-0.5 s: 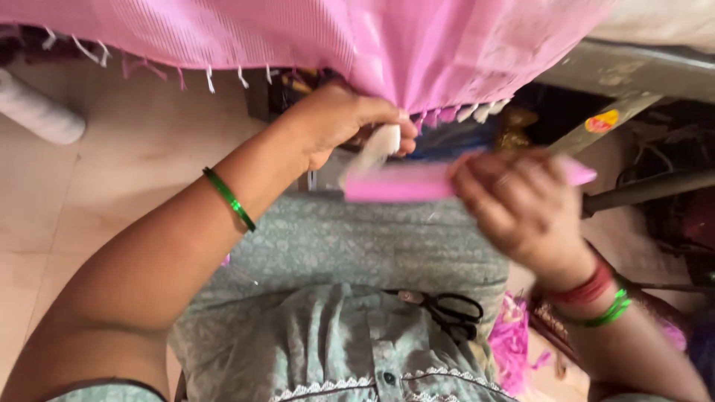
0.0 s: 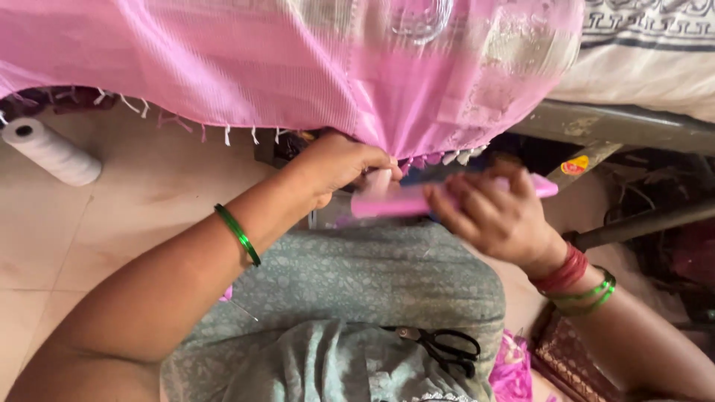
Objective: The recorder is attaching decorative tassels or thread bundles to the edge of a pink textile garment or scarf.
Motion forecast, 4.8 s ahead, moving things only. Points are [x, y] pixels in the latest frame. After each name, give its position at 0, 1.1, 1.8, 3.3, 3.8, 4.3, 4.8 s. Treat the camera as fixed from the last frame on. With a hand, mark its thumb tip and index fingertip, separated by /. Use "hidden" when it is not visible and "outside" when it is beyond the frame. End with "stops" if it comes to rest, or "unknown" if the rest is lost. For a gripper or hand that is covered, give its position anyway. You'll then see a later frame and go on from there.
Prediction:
pink comb: [449, 197] [461, 198] [466, 197] [420, 260] [385, 280] [347, 301] [305, 325]
white thread bundle: [377, 185] [368, 217] [374, 221] [361, 214] [379, 194] [387, 208] [396, 213]
pink saree with silver border: [324, 67] [326, 63] [326, 56] [312, 50] [317, 51] [325, 58] [323, 70]
left hand: [393, 163]/[395, 168] [388, 167]/[392, 169] [392, 172]/[395, 174] [380, 174]/[393, 187] [378, 200]/[381, 204] [396, 180]/[407, 186] [382, 175]/[396, 178]
right hand: [449, 204]/[432, 192] [445, 207]/[438, 191] [453, 207]/[432, 193] [431, 261]/[425, 249] [389, 171]/[381, 179] [399, 202]/[375, 209] [411, 214]/[386, 234]

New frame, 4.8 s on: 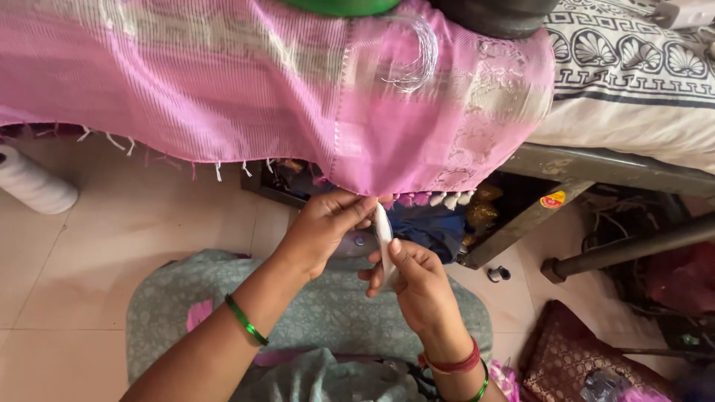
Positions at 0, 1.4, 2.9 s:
left hand: [371, 203]/[385, 205] [379, 210]/[389, 210] [358, 210]/[365, 203]
right hand: [399, 242]/[375, 260] [382, 284]/[364, 282] [385, 209]/[374, 221]

